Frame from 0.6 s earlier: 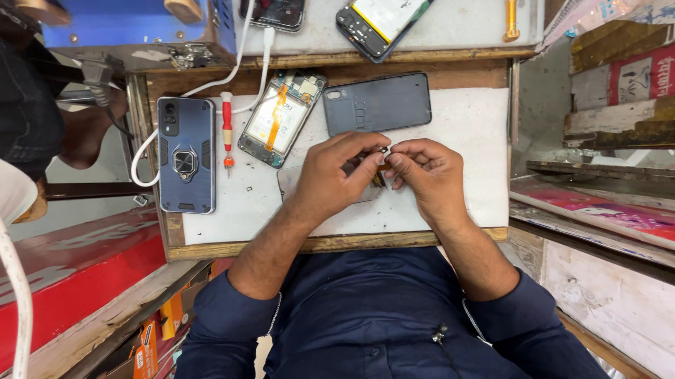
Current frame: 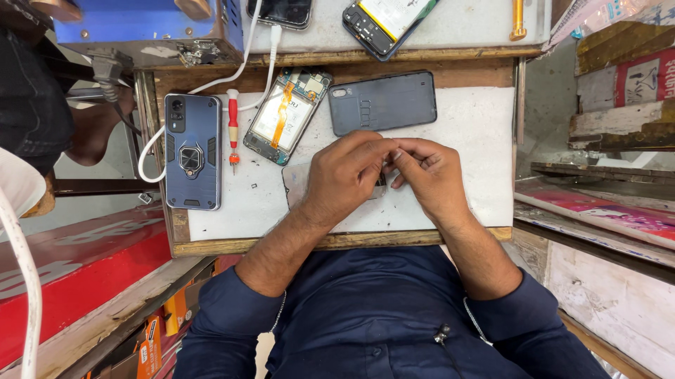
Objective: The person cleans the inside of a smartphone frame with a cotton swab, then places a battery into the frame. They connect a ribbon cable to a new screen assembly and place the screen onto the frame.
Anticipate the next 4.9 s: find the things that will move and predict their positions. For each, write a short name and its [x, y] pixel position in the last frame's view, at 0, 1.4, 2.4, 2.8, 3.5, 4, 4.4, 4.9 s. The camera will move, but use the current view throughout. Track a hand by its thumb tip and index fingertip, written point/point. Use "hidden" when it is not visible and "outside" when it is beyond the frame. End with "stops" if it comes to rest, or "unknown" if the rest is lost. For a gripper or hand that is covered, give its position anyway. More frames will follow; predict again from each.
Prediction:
right hand: [395, 154]/[387, 146] [397, 153]/[390, 149] [396, 157]/[391, 157] stops

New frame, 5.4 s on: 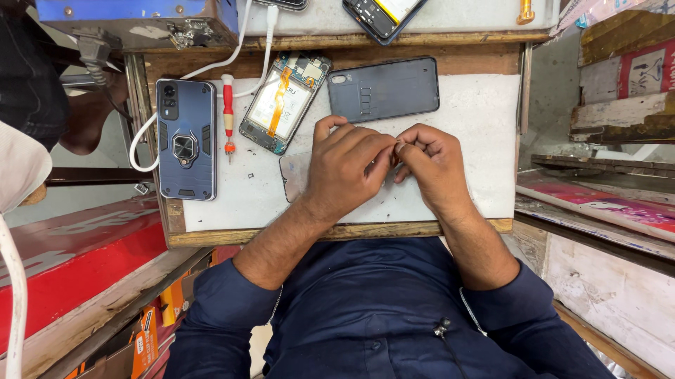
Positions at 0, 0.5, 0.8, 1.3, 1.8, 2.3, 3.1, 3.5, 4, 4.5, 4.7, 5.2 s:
small orange ribbon cable: [397, 145] [392, 145] [387, 143] [389, 150] [385, 154] [398, 145] [392, 147] [391, 135] [390, 144] stops
left hand: [386, 145]/[386, 140] [374, 136]/[375, 127] [386, 145]/[384, 137] [389, 143]/[384, 143] [392, 144]/[390, 136] [402, 153]/[396, 144] [390, 152]/[378, 150] [383, 140]/[383, 131] [383, 146]/[385, 137] stops
right hand: [399, 143]/[392, 149] [399, 145]/[392, 149] [392, 149]/[387, 154] [389, 156]/[387, 156] [388, 156]/[388, 143] [402, 146]/[400, 146] [400, 145]/[394, 147] [401, 139]/[397, 142] [396, 147]/[390, 149] stops

